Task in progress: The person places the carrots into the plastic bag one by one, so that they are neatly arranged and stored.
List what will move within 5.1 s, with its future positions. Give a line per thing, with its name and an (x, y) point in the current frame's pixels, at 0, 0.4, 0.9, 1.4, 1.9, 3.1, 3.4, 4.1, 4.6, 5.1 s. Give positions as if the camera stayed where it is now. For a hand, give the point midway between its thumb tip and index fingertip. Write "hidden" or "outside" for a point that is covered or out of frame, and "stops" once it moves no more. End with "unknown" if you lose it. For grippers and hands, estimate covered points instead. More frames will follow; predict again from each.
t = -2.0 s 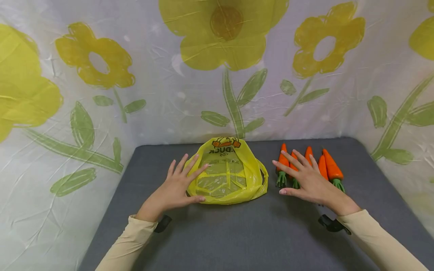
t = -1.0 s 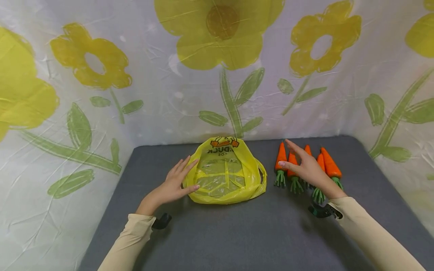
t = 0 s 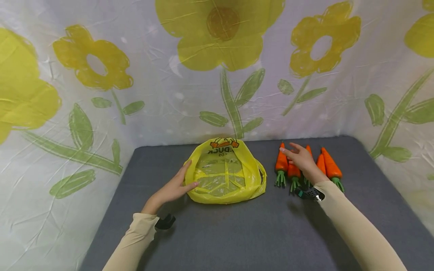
right hand: (281, 144) (279, 147) (278, 149) (277, 151) (275, 153) (273, 157) stops

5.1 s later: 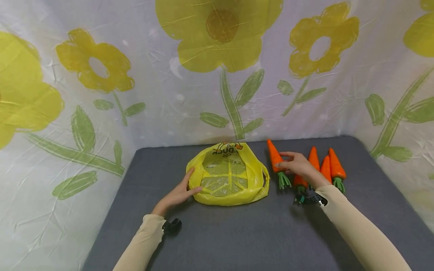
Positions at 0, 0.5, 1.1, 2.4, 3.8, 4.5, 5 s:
orange toy carrot with green leaves: (276, 161) (265, 162) (250, 167) (224, 171) (213, 171) (210, 169) (209, 169)
right hand: (273, 159) (261, 159) (247, 166) (220, 169) (210, 168) (207, 168) (206, 170)

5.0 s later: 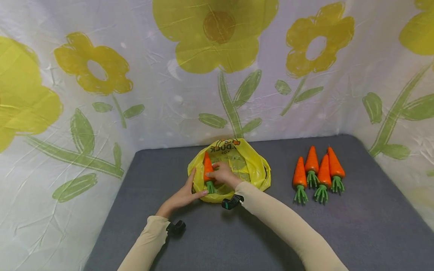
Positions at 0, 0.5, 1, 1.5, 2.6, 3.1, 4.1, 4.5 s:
right hand: (205, 171) (205, 171) (205, 171) (205, 172) (218, 161) (245, 157) (291, 165) (291, 168)

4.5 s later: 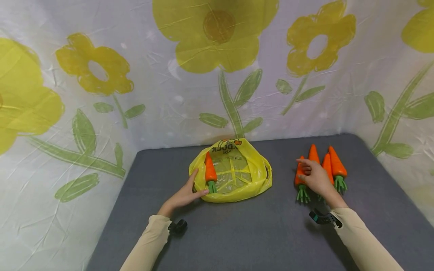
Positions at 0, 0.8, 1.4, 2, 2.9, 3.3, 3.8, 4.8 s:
orange toy carrot with green leaves: (300, 176) (295, 175) (292, 175) (291, 174) (286, 169) (280, 165) (268, 163) (242, 166)
right hand: (292, 168) (291, 169) (287, 172) (286, 172) (282, 167) (276, 163) (265, 160) (238, 165)

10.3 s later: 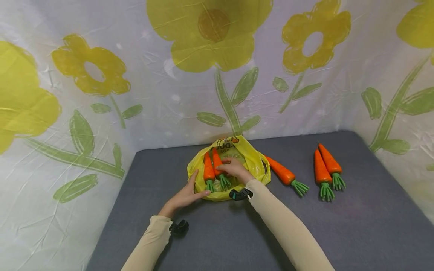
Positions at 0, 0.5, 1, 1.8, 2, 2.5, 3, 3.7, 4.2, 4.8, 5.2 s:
right hand: (215, 164) (217, 162) (220, 157) (236, 141) (243, 139) (264, 140) (276, 150) (278, 164) (278, 166) stops

